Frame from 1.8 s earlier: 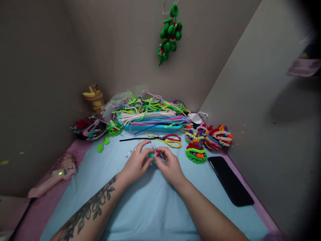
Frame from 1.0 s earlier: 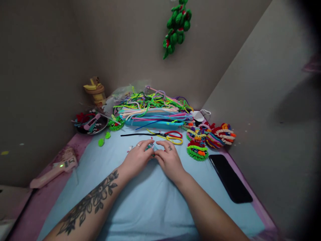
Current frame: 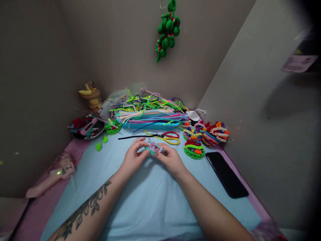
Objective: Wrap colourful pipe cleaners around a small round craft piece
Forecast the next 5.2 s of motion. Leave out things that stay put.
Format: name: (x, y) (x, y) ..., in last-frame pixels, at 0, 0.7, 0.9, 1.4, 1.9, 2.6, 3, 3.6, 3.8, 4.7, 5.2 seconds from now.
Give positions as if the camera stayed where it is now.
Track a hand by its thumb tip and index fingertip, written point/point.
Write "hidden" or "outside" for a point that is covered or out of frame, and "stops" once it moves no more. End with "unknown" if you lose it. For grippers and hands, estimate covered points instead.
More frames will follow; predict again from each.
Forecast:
left hand: (150, 151)/(150, 147) (147, 145)/(147, 148) (148, 146)/(147, 150) (149, 148)/(147, 150) (150, 148)/(148, 152) (146, 145)/(148, 147) (145, 143)/(147, 143) (146, 145)/(147, 147) (148, 147)/(148, 151) stops
right hand: (154, 152)/(154, 153) (157, 151)/(158, 152) (156, 152)/(155, 151) (155, 152)/(155, 153) (156, 152)/(157, 155) (161, 145)/(158, 142) (158, 150)/(158, 146) (157, 152)/(156, 147) (156, 153)/(152, 148) (161, 147)/(160, 149) (156, 152)/(159, 156)

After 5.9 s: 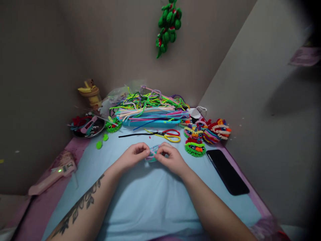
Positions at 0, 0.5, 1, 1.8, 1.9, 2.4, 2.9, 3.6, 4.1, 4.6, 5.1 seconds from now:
round teal and pink pipe-cleaner craft piece: (152, 155) (152, 156) (153, 149) (155, 150) (155, 149) (154, 144) (156, 145) (158, 143) (155, 143) (154, 146) (153, 148)
left hand: (152, 151)/(149, 155) (153, 154)/(151, 156) (153, 153)/(152, 157) (151, 148)/(151, 149) (150, 146)/(150, 149) (148, 144)/(147, 140) (151, 150)/(153, 146) (151, 153)/(155, 147) (154, 151)/(150, 149) (153, 150)/(147, 151) (152, 149)/(149, 144)
right hand: (155, 155)/(158, 159) (153, 158)/(154, 161) (153, 157)/(154, 160) (158, 148)/(160, 152) (160, 146)/(158, 150) (161, 146)/(160, 145) (159, 147)/(160, 148) (160, 146)/(160, 148) (158, 150)/(157, 151) (160, 147)/(160, 147) (158, 149)/(158, 148)

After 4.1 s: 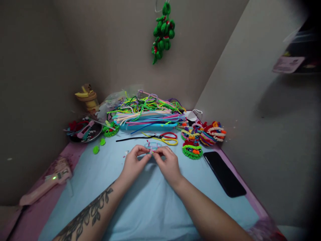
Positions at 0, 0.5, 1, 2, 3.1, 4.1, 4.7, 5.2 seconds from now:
round teal and pink pipe-cleaner craft piece: (152, 147) (151, 150) (150, 152) (152, 151) (152, 152) (157, 154) (152, 156) (151, 156)
left hand: (151, 155)/(148, 153) (150, 154)/(144, 155) (149, 153)/(146, 148) (147, 153)/(148, 154) (147, 152)/(146, 156) (148, 154)/(150, 156) (149, 155)/(147, 153) (148, 153)/(144, 146)
right hand: (155, 154)/(155, 155) (157, 151)/(158, 151) (155, 153)/(156, 152) (158, 151)/(162, 149) (157, 151)/(161, 150) (154, 154)/(154, 147) (153, 155)/(153, 158) (153, 156)/(155, 159)

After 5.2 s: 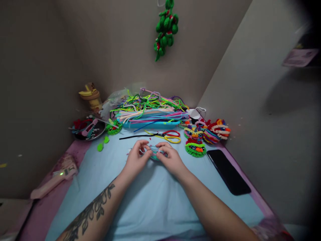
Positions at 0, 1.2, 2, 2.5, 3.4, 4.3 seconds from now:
round teal and pink pipe-cleaner craft piece: (154, 153) (155, 147) (151, 150) (150, 150) (154, 145) (151, 149)
left hand: (151, 151)/(147, 143) (150, 145)/(154, 143) (146, 142)/(149, 141) (143, 142)/(147, 139) (146, 147)/(144, 135) (156, 158)/(151, 139)
right hand: (156, 153)/(158, 156) (163, 146)/(161, 148) (159, 148)/(159, 150) (158, 152)/(155, 152) (160, 148)/(157, 151) (156, 154)/(156, 154)

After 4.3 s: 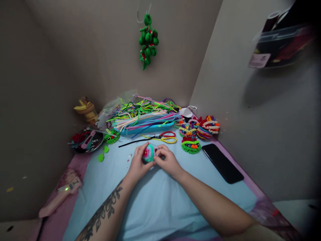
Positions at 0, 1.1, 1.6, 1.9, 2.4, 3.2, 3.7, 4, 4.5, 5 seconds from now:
round teal and pink pipe-cleaner craft piece: (149, 153) (149, 153) (148, 155) (145, 152) (140, 150) (137, 149) (141, 154) (141, 153) (143, 151) (146, 153)
yellow pipe cleaner: hidden hidden hidden hidden hidden hidden (102, 128) (129, 135) (176, 146) (176, 150)
left hand: (155, 160)/(149, 143) (152, 158)/(146, 143) (153, 159)/(148, 145) (151, 156)/(145, 143) (138, 147)/(140, 143) (132, 144)/(136, 143) (136, 145)/(139, 143) unknown
right hand: (155, 157)/(155, 158) (155, 156)/(154, 156) (154, 155)/(152, 157) (149, 143)/(149, 141) (121, 120)/(119, 122) (122, 129)/(123, 128) (66, 145)/(67, 144) unknown

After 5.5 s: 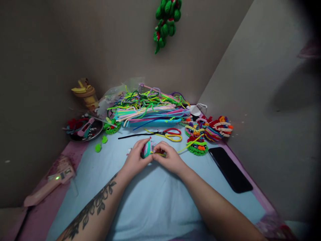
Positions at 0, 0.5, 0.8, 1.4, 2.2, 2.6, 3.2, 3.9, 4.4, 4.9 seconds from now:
left hand: (153, 155)/(151, 139) (154, 156)/(151, 140) (154, 156)/(151, 139) (152, 154)/(149, 138) (150, 153)/(147, 138) (149, 153)/(146, 137) (151, 153)/(150, 139) (151, 154)/(150, 139) (152, 156)/(147, 136) (151, 152)/(144, 137)

